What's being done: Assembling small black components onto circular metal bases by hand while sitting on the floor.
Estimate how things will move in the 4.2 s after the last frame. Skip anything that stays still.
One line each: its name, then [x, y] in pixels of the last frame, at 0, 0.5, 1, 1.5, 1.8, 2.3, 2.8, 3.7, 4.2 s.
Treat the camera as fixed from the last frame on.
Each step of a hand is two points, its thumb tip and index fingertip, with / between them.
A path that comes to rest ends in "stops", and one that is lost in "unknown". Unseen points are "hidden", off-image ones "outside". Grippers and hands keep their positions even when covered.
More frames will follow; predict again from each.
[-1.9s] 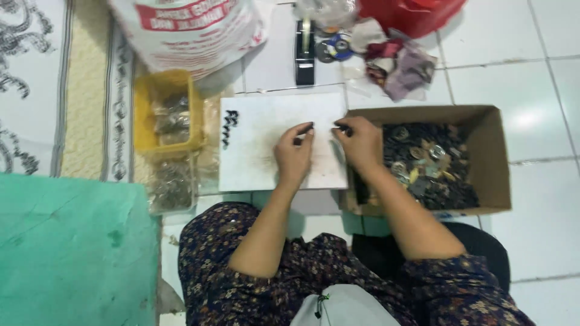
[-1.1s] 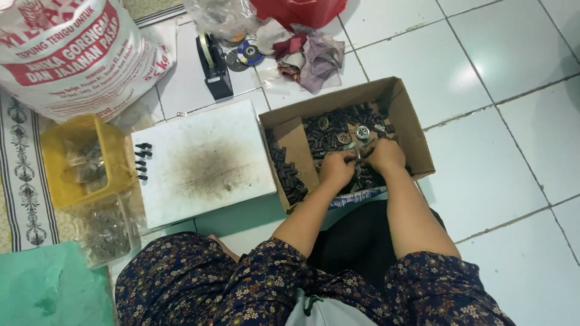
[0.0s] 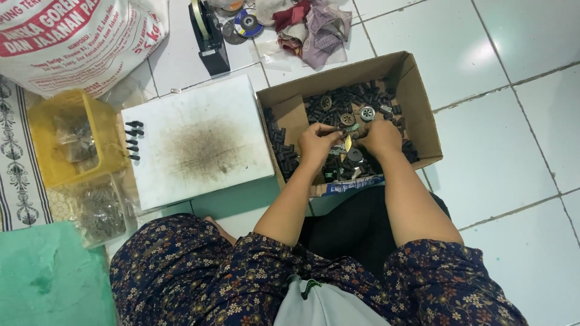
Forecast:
small black component: [343, 133] [346, 132] [346, 128] [344, 133] [343, 133] [338, 139] [307, 149] [253, 171] [251, 174]
left hand: [340, 135]/[335, 130] [341, 134]/[339, 131] [345, 127]/[343, 128] [341, 128]/[341, 132] [339, 128]/[338, 132] [334, 141]/[335, 134] [304, 153]/[301, 145] [252, 175]/[253, 167] [251, 174]/[253, 168]
right hand: [361, 143]/[365, 136] [350, 136]/[354, 127] [347, 135]/[350, 122] [349, 136]/[352, 125] [350, 134]/[352, 128] [362, 120]/[368, 115] [350, 138]/[353, 129] [250, 172]/[251, 162] [246, 177]/[243, 166]

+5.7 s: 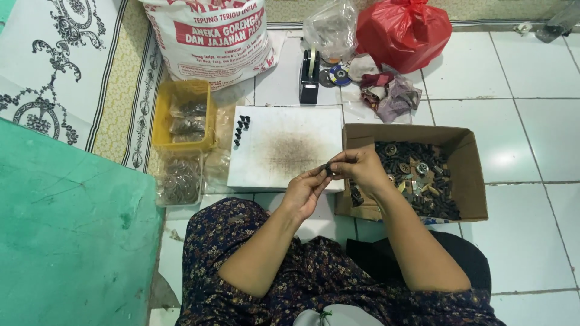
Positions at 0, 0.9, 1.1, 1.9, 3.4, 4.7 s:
small black component: [329, 169] [285, 150] [258, 137] [236, 121] [253, 128] [253, 128]
left hand: [323, 174]/[323, 170] [287, 155]/[286, 148] [263, 143]/[260, 138] [230, 129]/[227, 121] [309, 131]/[303, 121] [386, 177]/[387, 173]
right hand: [329, 168]/[331, 163] [291, 155]/[293, 144] [268, 142]/[272, 133] [247, 129]/[248, 126] [370, 137]/[372, 128] [407, 187]/[405, 179]

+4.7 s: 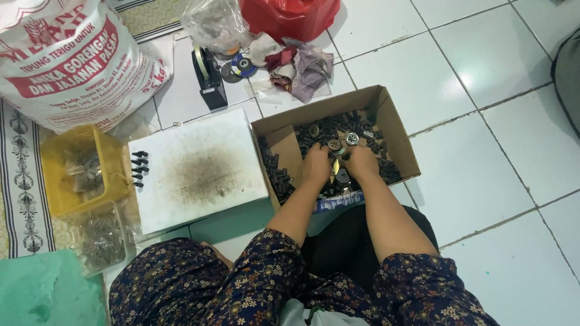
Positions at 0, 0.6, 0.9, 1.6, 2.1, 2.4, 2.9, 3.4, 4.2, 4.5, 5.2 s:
small black component: hidden [321, 143] [321, 144] [313, 148] [317, 151] [321, 146] [326, 144] [290, 157] [257, 190] [258, 191] [249, 194]
left hand: [325, 159]/[326, 154] [323, 148]/[319, 141] [322, 145]/[316, 140] [317, 150]/[310, 145] [317, 150]/[316, 149] [321, 147]/[317, 144] [330, 150]/[319, 139] [300, 161]/[287, 152] [273, 186]/[262, 179] [273, 187]/[262, 180] [267, 188]/[259, 181]
right hand: [350, 162]/[347, 154] [352, 160]/[351, 152] [344, 164]/[345, 157] [341, 165]/[339, 158] [344, 151]/[344, 144] [340, 140]/[344, 133] [335, 143]/[338, 133] [301, 156]/[301, 150] [279, 183]/[272, 179] [275, 184]/[273, 173] [262, 187]/[264, 179]

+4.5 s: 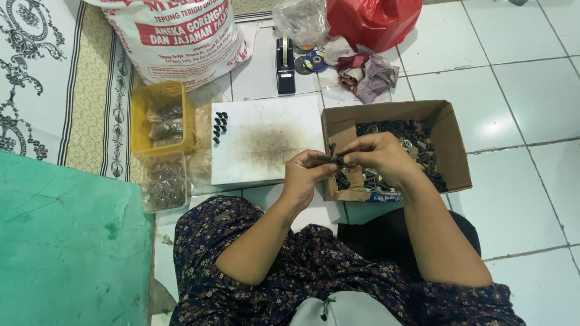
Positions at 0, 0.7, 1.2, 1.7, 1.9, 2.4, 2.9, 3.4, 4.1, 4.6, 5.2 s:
small black component: [338, 160] [330, 160] [304, 144] [234, 145] [224, 143] [219, 135] [223, 135] [225, 134] stops
left hand: [340, 165]/[329, 158] [336, 164]/[326, 158] [304, 148]/[296, 137] [202, 139]/[195, 133] [212, 136]/[206, 130] [218, 135]/[215, 128] [220, 134]/[216, 128] [221, 123]/[216, 112] [372, 173]/[379, 167] [370, 169]/[370, 163] [386, 155]/[382, 143]
right hand: [345, 162]/[344, 153] [333, 162]/[334, 157] [311, 150]/[313, 138] [243, 152]/[245, 144] [240, 147]/[239, 144] [233, 141]/[233, 136] [236, 141]/[236, 137] [256, 140]/[259, 134] [404, 171]/[406, 163] [388, 164]/[384, 157] [387, 156]/[385, 151]

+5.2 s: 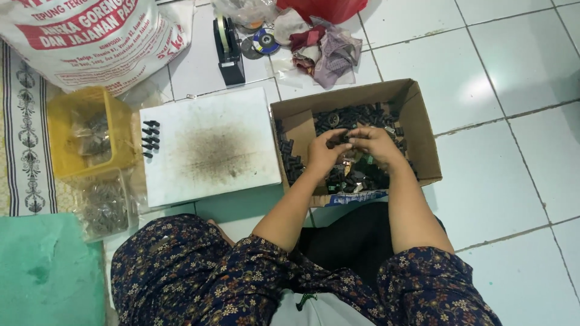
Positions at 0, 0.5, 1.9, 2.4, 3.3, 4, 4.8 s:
small black component: [344, 139] [343, 147] [341, 138] [329, 137] [352, 142] [360, 138] [286, 166]
left hand: [349, 144]/[344, 131] [347, 157]/[345, 144] [340, 140]/[337, 135] [334, 137]/[326, 131] [347, 146]/[349, 137] [351, 139]/[356, 133] [290, 172]/[283, 158]
right hand: [353, 144]/[350, 137] [366, 135]/[370, 130] [356, 141]/[356, 135] [360, 146]/[362, 140] [354, 144]/[353, 140] [362, 137]/[362, 135] [320, 150]/[322, 140]

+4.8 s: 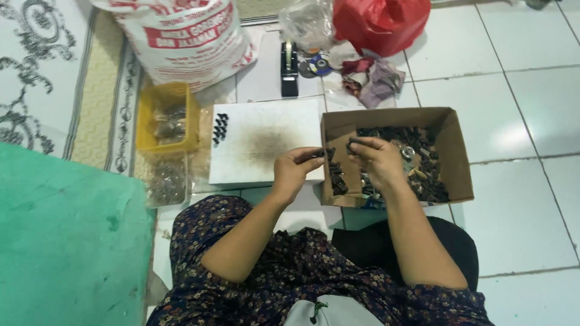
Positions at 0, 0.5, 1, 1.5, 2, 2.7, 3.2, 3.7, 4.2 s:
small black component: [323, 155] [282, 157] [284, 152] [280, 152] [292, 155] [279, 147] [222, 138] [211, 135] [213, 137]
left hand: [326, 160]/[320, 149] [292, 162]/[287, 154] [293, 157]/[289, 150] [291, 156]/[288, 149] [301, 160]/[298, 154] [286, 150]/[284, 145] [224, 138]/[221, 132] [212, 136]/[211, 130] [213, 133]/[207, 127]
right hand: [353, 148]/[355, 140] [300, 154]/[301, 147] [301, 152]/[297, 145] [295, 152]/[292, 146] [305, 155]/[304, 149] [289, 148]/[291, 142] [235, 141]/[240, 136] [227, 140]/[228, 135] [234, 140]/[233, 134]

